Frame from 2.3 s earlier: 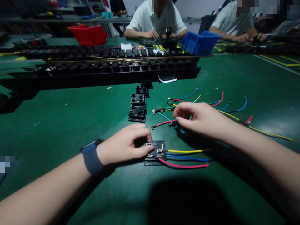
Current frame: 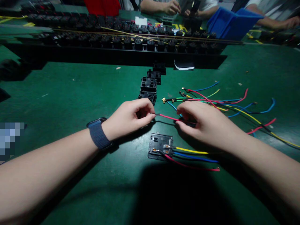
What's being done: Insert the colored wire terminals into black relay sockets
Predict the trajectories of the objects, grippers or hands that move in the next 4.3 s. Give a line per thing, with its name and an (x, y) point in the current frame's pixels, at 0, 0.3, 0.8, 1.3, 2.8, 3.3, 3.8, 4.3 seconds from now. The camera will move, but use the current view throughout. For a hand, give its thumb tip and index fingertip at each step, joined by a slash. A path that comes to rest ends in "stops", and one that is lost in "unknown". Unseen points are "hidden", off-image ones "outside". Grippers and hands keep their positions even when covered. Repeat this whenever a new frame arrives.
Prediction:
short red wire with terminal: (172, 119) (171, 112) (170, 115) (175, 114) stops
short blue wire with terminal: hidden hidden (173, 121) (168, 130) (169, 136) (168, 140) (166, 140) (165, 140)
left hand: (155, 117)/(152, 116) (152, 116)/(150, 114) (156, 116)/(153, 116) (161, 130)/(163, 128) (157, 141)/(164, 131) (153, 142)/(163, 132) (152, 143)/(162, 135) (152, 142)/(158, 140)
right hand: (180, 122)/(180, 118) (180, 130)/(187, 127) (175, 125)/(176, 124) (169, 133)/(167, 132) (170, 140)/(180, 146) (176, 145)/(183, 152) (175, 145)/(183, 153) (171, 148)/(182, 156)

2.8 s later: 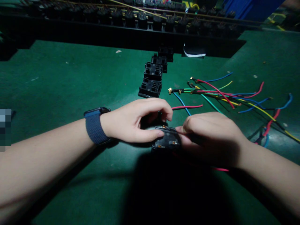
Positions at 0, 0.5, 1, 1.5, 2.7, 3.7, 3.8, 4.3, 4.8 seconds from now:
short blue wire with terminal: (175, 130) (175, 135) (173, 135) (171, 135) (170, 136) (170, 136) (170, 136) (188, 142) (185, 142)
left hand: (163, 136)/(170, 124) (157, 137)/(170, 126) (157, 137)/(168, 129) (156, 136)/(163, 134) (156, 133)/(161, 137) (162, 137)/(159, 138) stops
right hand: (177, 134)/(188, 142) (183, 141)/(192, 148) (181, 140)/(191, 150) (177, 144)/(190, 153) (178, 145)/(189, 155) (180, 143)/(190, 152) (179, 142)/(189, 150) (175, 142)/(175, 145) (173, 143)/(174, 146)

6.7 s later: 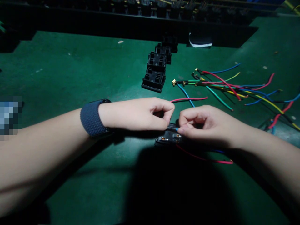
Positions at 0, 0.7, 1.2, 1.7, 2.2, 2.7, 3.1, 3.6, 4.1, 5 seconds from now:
left hand: (168, 128)/(166, 129) (167, 128)/(169, 129) (166, 128)/(168, 129) (165, 129)/(168, 129) (165, 129)/(169, 129) (166, 127)/(170, 126) stops

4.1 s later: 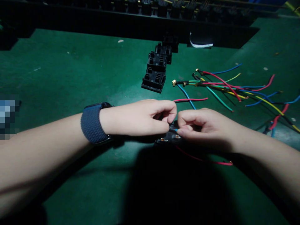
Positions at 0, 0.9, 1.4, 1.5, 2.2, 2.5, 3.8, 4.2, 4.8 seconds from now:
black relay socket with red, yellow and blue leads: (168, 134) (168, 135) (169, 136) (169, 136) (169, 136) (168, 136) (170, 129) (175, 123) (174, 120)
short blue wire with terminal: (177, 131) (177, 131) (178, 131) (178, 131) (177, 132) (177, 131) (178, 123) (183, 120) (181, 126)
left hand: (168, 128)/(169, 126) (170, 125)/(170, 127) (167, 128)/(171, 130) (167, 128)/(171, 130) (166, 129)/(169, 131) (169, 128)/(168, 133) (163, 123)/(166, 122) (165, 118)/(166, 118) (173, 118)/(177, 108)
right hand: (175, 134)/(193, 135) (177, 136)/(194, 135) (177, 135)/(194, 135) (176, 136)/(194, 136) (176, 135)/(194, 135) (176, 136)/(194, 135) (176, 123)/(188, 127) (174, 127)/(168, 117) (175, 134)/(175, 117)

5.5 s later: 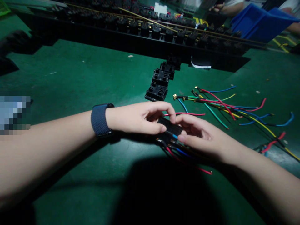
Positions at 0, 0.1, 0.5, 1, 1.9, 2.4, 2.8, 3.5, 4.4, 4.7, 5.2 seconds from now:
short blue wire with terminal: (176, 137) (176, 138) (180, 143) (185, 145) (175, 136) (175, 135) (175, 134) (183, 142) (196, 150) (194, 150) (198, 154)
left hand: (169, 132)/(174, 125) (168, 134)/(174, 125) (161, 137)/(175, 128) (157, 135)/(174, 125) (167, 135)/(176, 126) (173, 133)/(176, 124) (172, 132)/(175, 123) (162, 133)/(176, 125) (160, 133)/(174, 127) (162, 136)/(174, 127) (162, 137)/(175, 128)
right hand: (174, 138)/(169, 128) (175, 140)/(170, 128) (173, 136)/(169, 130) (173, 136)/(169, 131) (171, 138)/(168, 129) (171, 138)/(169, 130) (172, 135)/(168, 128) (174, 133)/(170, 133) (174, 132)/(171, 135) (174, 133)/(169, 135) (173, 137)/(167, 134)

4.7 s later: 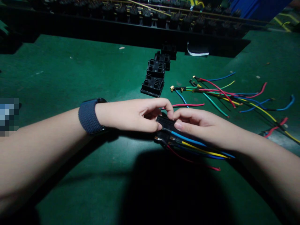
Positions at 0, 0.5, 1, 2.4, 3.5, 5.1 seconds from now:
left hand: (161, 130)/(173, 120) (161, 131)/(174, 121) (158, 130)/(173, 120) (155, 137)/(175, 122) unknown

